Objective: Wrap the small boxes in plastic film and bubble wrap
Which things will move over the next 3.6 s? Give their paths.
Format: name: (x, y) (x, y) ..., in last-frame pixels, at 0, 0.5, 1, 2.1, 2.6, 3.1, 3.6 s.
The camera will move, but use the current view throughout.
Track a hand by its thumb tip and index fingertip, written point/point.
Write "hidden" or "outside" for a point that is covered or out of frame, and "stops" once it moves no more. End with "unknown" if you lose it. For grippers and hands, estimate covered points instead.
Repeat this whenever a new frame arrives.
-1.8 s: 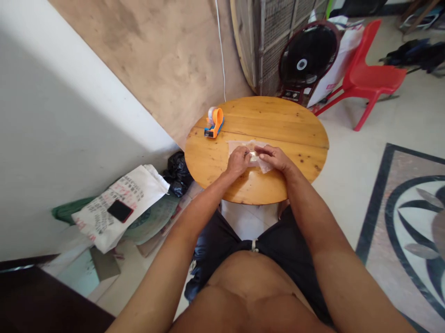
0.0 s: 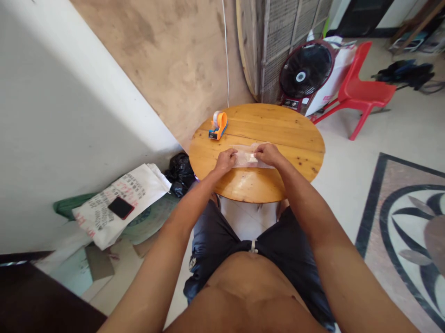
left hand: (234, 157)/(238, 152) (257, 178)/(260, 165) (259, 174)/(259, 159) (262, 165)/(261, 156) (261, 163)/(259, 161) (264, 169)/(263, 158) (264, 169)/(263, 158)
right hand: (257, 155)/(255, 156) (256, 155)/(254, 155) (260, 153)/(254, 147) (258, 147)/(257, 144) (260, 150)/(257, 145) (272, 151)/(273, 148) (266, 158)/(279, 154)

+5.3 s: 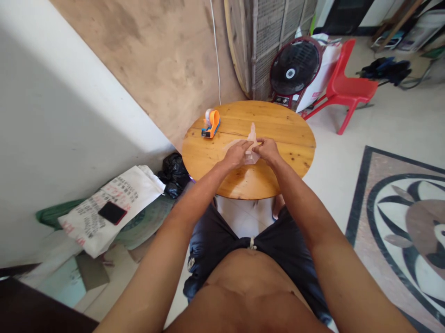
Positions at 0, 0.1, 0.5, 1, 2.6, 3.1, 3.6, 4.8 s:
translucent pinkish bubble wrap sheet: (250, 149) (249, 147) (246, 147) (243, 151) (238, 153) (238, 152) stops
left hand: (244, 154)/(253, 142) (244, 154)/(252, 141) (242, 154)/(251, 140) (244, 155)/(253, 141) (246, 149)/(249, 145) (250, 140)/(248, 142) unknown

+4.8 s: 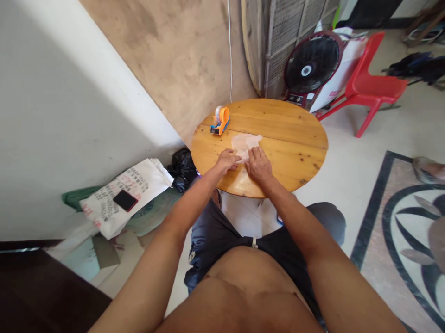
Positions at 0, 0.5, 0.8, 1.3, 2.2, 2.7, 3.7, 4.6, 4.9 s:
translucent pinkish bubble wrap sheet: (244, 147) (244, 146) (243, 146) (244, 147) (244, 144) (244, 144) (250, 141) (251, 145) (251, 145)
left hand: (241, 157)/(234, 151) (239, 159)/(235, 157) (241, 156)/(236, 156) (242, 156)/(238, 155) (245, 153)/(241, 153) (245, 153)/(242, 153) (250, 147)/(250, 150) (248, 153)/(252, 152) (250, 154)/(252, 150)
right hand: (246, 163)/(249, 150) (247, 162)/(249, 150) (248, 161)/(249, 150) (248, 161)/(249, 150) (249, 161)/(249, 150) (250, 161)/(249, 150) (250, 159)/(249, 150) (254, 160)/(249, 155) (255, 159)/(250, 156)

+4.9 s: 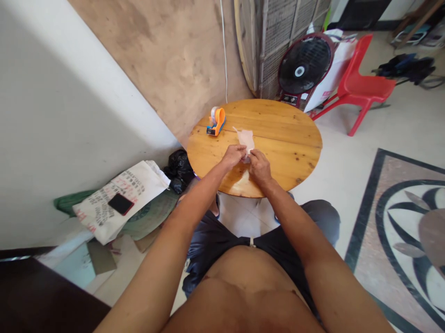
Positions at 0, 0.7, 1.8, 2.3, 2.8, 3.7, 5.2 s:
right hand: (251, 159)/(246, 156) (252, 159)/(247, 155) (247, 143)/(248, 145) unknown

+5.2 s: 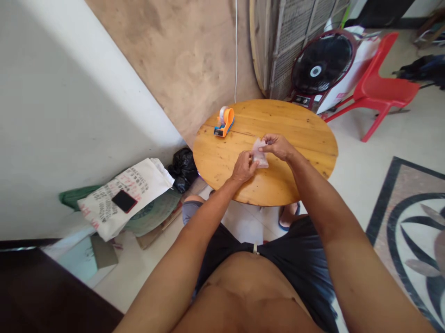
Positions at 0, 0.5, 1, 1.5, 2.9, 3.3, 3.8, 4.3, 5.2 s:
left hand: (258, 161)/(255, 155) (256, 161)/(255, 154) (254, 161)/(259, 156) (253, 163)/(258, 162) (259, 151)/(262, 148) (257, 156)/(261, 149) (258, 161)/(262, 153) (257, 161)/(263, 157) (251, 160)/(251, 147)
right hand: (257, 151)/(264, 145) (260, 162)/(264, 161) (264, 167)/(260, 167) (265, 167)/(259, 167) (264, 154)/(260, 150) stops

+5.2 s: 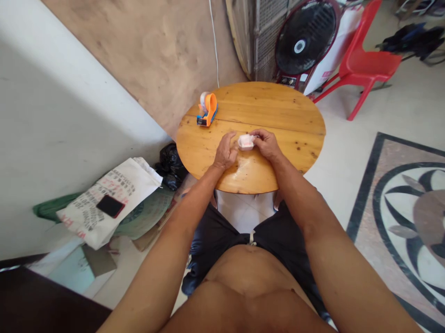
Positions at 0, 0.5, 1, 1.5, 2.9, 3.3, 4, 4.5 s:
left hand: (237, 147)/(236, 134) (232, 145)/(231, 130) (223, 144)/(225, 136) (225, 149)/(227, 141) (236, 150)/(235, 134) (243, 149)/(242, 145) (245, 152)/(243, 144) (242, 150)/(242, 150)
right hand: (252, 139)/(250, 136) (248, 147)/(249, 137) (269, 131)/(268, 132) (258, 146)/(257, 136) (249, 143)/(246, 134) (247, 143)/(246, 135) (245, 147)/(246, 136) (245, 147)/(246, 137)

